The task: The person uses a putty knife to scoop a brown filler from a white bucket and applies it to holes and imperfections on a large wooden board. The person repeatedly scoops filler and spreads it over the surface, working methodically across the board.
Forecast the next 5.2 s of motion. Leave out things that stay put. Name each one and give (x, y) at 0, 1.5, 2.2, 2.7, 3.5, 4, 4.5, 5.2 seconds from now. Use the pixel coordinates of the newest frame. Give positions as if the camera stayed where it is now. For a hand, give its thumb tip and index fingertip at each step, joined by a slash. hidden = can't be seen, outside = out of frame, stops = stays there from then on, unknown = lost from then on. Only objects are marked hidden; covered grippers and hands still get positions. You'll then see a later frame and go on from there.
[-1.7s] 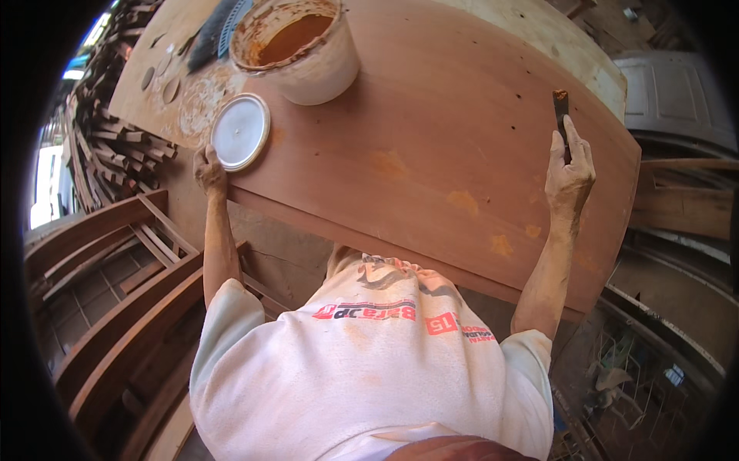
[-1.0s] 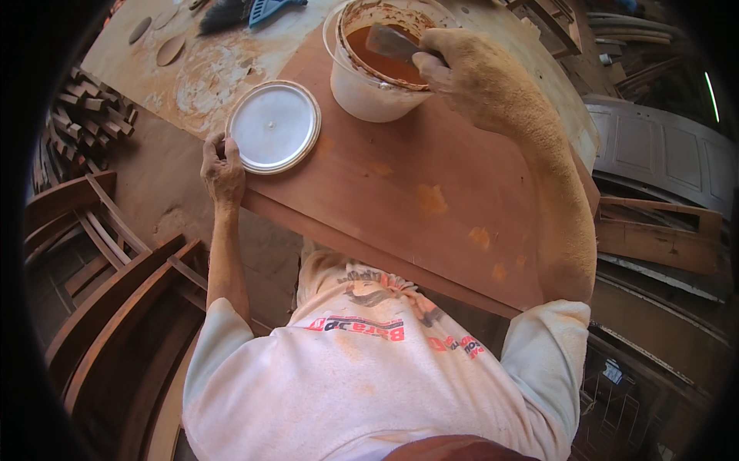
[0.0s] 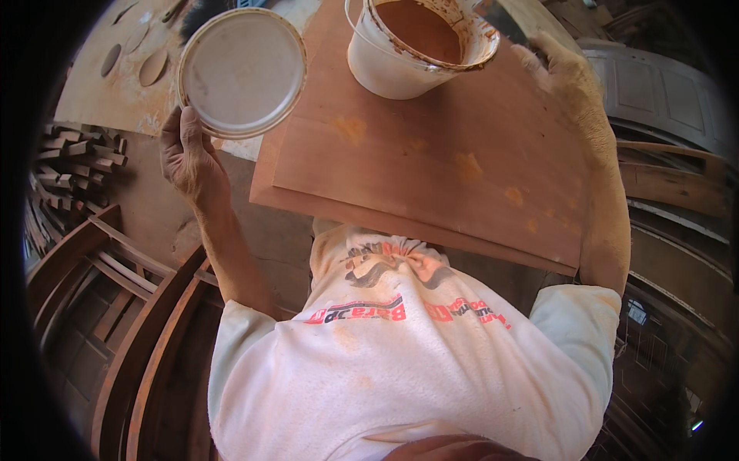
metal putty knife: (510, 28) (548, 231) (451, 13) outside (400, 14) (365, 30) (409, 12) (470, 63)
round white plastic bucket lid: (242, 74) outside (285, 0) (244, 106) (250, 71) (226, 113) (209, 87) outside
left hand: (187, 116)/(187, 106) (336, 21)/(340, 7) (228, 36)/(225, 29) (188, 125)/(193, 119) (263, 51)/(246, 24) (201, 103)/(190, 101) (163, 94)/(165, 92) outside
right hand: (518, 50)/(528, 50) (546, 238)/(548, 230) (478, 28)/(470, 22) outside/(422, 1) (432, 21)/(430, 23) (388, 27)/(387, 31) (426, 9)/(433, 28) (476, 77)/(460, 88)

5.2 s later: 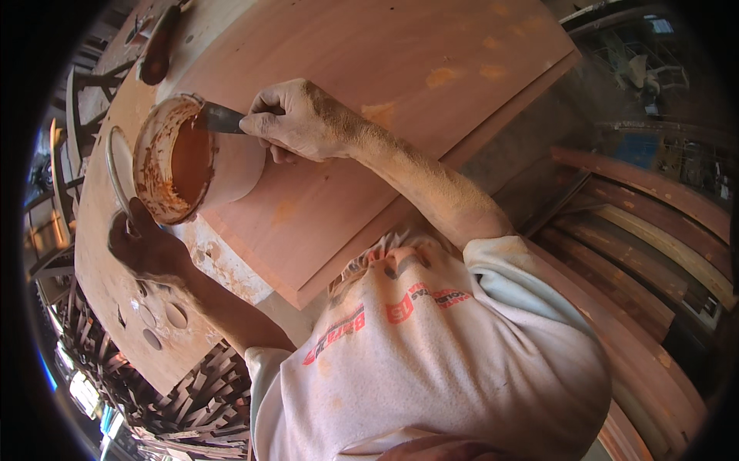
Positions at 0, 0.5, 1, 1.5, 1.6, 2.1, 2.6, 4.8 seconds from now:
metal putty knife: (233, 122) (501, 83) (495, 77) (499, 72) (500, 74) (444, 85) (426, 104) (335, 198)
round white plastic bucket lid: (120, 179) (162, 163) (166, 163) (166, 163) (166, 163) (166, 163) (166, 163) hidden
left hand: (134, 197)/(125, 214) (204, 180)/(187, 177) (183, 202)/(159, 214) (206, 182)/(173, 184) (207, 180)/(173, 179) stops
right hand: (248, 121)/(259, 134) (503, 88)/(498, 86) (503, 86)/(499, 73) (505, 77)/(499, 68) (509, 82)/(504, 74) (450, 95)/(441, 79) (432, 110)/(425, 98) (337, 208)/(331, 187)

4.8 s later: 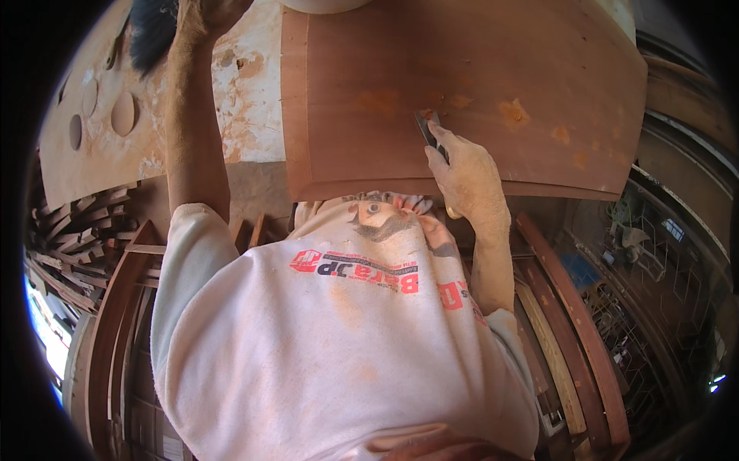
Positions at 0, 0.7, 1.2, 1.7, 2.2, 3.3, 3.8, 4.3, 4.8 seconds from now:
metal putty knife: (433, 136) (378, 94) (361, 119) (347, 111) (445, 56) (470, 72) (469, 89) (446, 89) (447, 85)
right hand: (432, 147)/(435, 123) (378, 108)/(378, 84) (368, 138)/(363, 111) (360, 140)/(356, 114) (446, 68)/(452, 52) (471, 75)/(474, 58) (472, 105)/(476, 83) (456, 117)/(451, 93) (446, 118)/(448, 95)

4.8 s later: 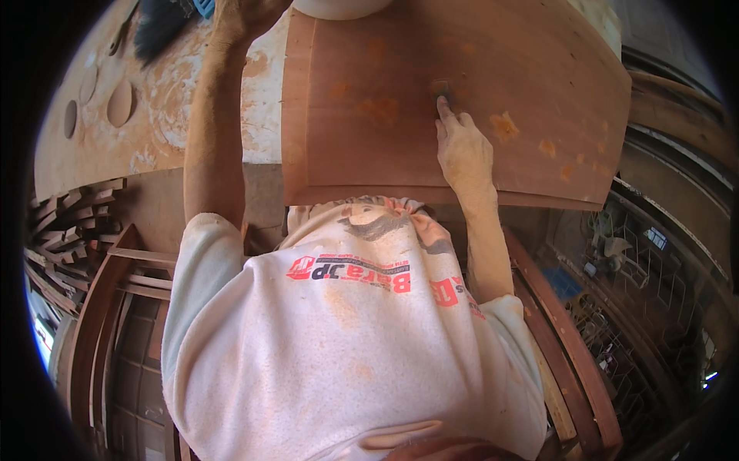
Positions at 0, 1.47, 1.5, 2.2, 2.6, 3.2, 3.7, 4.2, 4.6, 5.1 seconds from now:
metal putty knife: (442, 96) (487, 206) (482, 205) (480, 200) (459, 213) (466, 200) (457, 207) (457, 215) (444, 216) (444, 195)
left hand: outside outside outside (289, 100)/(260, 77) (279, 92)/(265, 79) (277, 94)/(262, 82) outside outside outside outside
right hand: (441, 126)/(442, 105) (474, 215)/(495, 203) (472, 213)/(493, 201) (479, 205)/(465, 203) (454, 220)/(447, 221) (461, 209)/(455, 213) (457, 212)/(446, 223) (456, 224)/(450, 227) (442, 225)/(438, 229) (441, 202)/(434, 214)

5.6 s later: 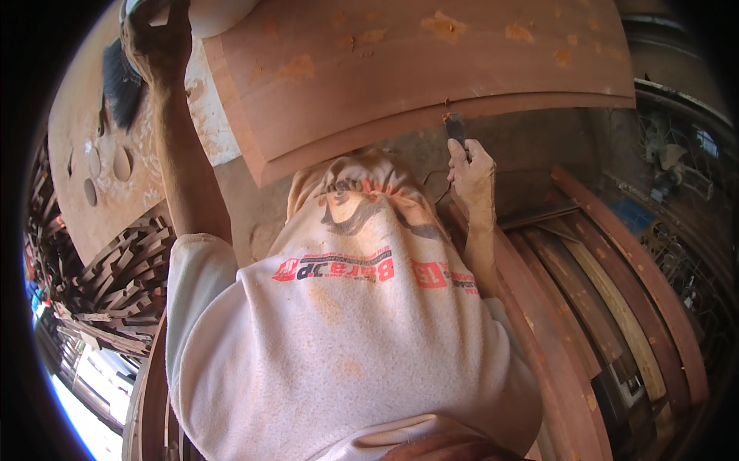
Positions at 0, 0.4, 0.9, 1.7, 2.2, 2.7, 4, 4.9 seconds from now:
metal putty knife: (455, 133) (455, 119) (454, 124) (367, 2) outside (495, 14) outside outside
round white plastic bucket lid: outside outside outside hidden hidden hidden (125, 118) (135, 138)
left hand: outside outside (434, 133)/(457, 97) outside unknown
right hand: (450, 139)/(453, 156) (450, 126)/(458, 144) (449, 125)/(457, 127) (365, 11)/(379, 16) outside (496, 25)/(490, 1) outside outside

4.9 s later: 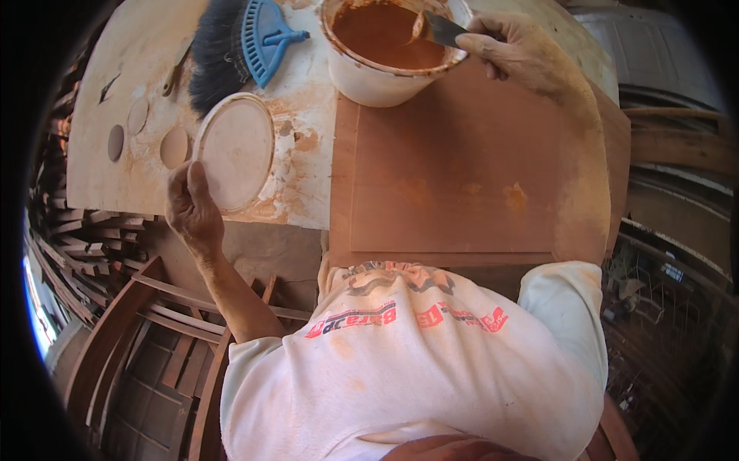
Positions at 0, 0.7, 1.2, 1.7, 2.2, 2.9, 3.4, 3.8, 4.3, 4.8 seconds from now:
metal putty knife: (448, 32) (537, 164) (519, 156) (517, 160) (522, 153) (525, 160) (391, 39) (417, 36) (451, 34) (535, 97)
round white plastic bucket lid: (234, 154) (355, 23) (405, 26) (419, 26) (419, 26) (417, 22) (293, 48) (210, 109) outside (400, 9)
left hand: (193, 167)/(195, 164) (334, 55)/(320, 41) (402, 71)/(400, 59) (395, 68)/(391, 55) (367, 54)/(353, 44) (381, 54)/(362, 46) (228, 97)/(232, 41) (162, 177)/(146, 98) (229, 77)/(222, 51) (360, 52)/(345, 53)
right hand: (466, 36)/(467, 43) (537, 169)/(537, 159) (524, 172)/(525, 157) (522, 175)/(520, 165) (537, 168)/(532, 158) (539, 172)/(531, 162) (415, 31)/(417, 22) (404, 57)/(419, 56) (464, 37)/(465, 46) (543, 105)/(529, 109)

